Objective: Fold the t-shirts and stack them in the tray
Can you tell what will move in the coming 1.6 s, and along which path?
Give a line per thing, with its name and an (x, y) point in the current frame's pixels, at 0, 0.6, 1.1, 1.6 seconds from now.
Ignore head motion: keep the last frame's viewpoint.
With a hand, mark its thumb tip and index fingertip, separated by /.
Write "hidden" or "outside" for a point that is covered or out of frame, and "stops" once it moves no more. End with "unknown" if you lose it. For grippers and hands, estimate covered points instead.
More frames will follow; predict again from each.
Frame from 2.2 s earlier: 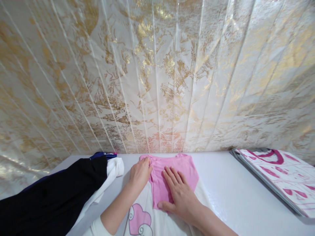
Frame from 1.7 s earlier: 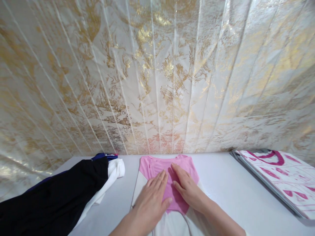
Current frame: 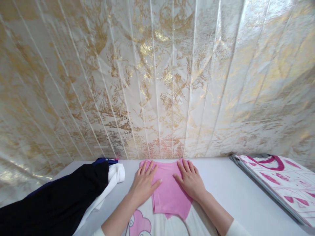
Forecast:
pink and white cartoon t-shirt: (168, 206) (169, 211) (170, 224) (171, 219)
left hand: (162, 180)/(158, 165) (168, 188)/(168, 172) (170, 194)/(169, 177) (169, 180)/(168, 167)
right hand: (173, 174)/(178, 162) (174, 178)/(175, 166) (170, 187)/(172, 171) (170, 175)/(172, 164)

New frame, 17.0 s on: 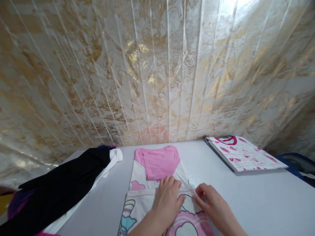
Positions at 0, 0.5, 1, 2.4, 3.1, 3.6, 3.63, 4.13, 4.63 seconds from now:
left hand: (183, 194)/(183, 187) (183, 192)/(181, 190) (179, 197)/(178, 186) (200, 225)/(200, 197) (156, 225)/(156, 196) (143, 229)/(144, 199) (144, 226)/(145, 197) (160, 195)/(156, 179) (157, 204)/(154, 186)
right hand: (194, 193)/(198, 199) (195, 191)/(194, 186) (192, 191)/(186, 183) outside/(204, 215) (173, 224)/(169, 198) (174, 224)/(170, 199) (173, 225)/(170, 199) (162, 194)/(161, 176) (164, 205)/(160, 183)

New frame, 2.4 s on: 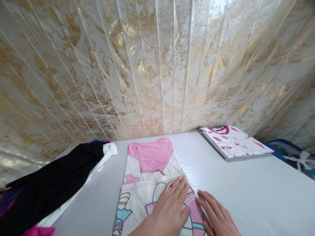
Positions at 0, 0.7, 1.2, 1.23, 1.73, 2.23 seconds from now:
pink and white cartoon t-shirt: (155, 187) (154, 185) (152, 187) (152, 187) (153, 180) (152, 179)
left hand: (190, 208)/(191, 184) (149, 212)/(149, 186) (137, 216)/(137, 189) (138, 214)/(138, 188) (153, 185)/(150, 171) (151, 193)/(147, 177)
right hand: (204, 218)/(194, 199) (166, 209)/(162, 187) (166, 210)/(163, 187) (166, 210)/(163, 187) (155, 184)/(154, 167) (157, 194)/(153, 174)

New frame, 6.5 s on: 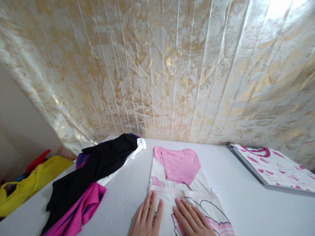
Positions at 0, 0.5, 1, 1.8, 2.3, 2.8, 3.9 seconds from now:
pink and white cartoon t-shirt: (181, 193) (182, 191) (181, 190) (181, 189) (183, 192) (184, 195) (177, 179)
left hand: (156, 216)/(163, 200) (191, 222)/(194, 206) (189, 218)/(196, 206) (173, 221)/(175, 195) unknown
right hand: (180, 225)/(171, 209) (218, 191)/(214, 189) (214, 191)/(211, 191) (206, 222)/(200, 195) unknown

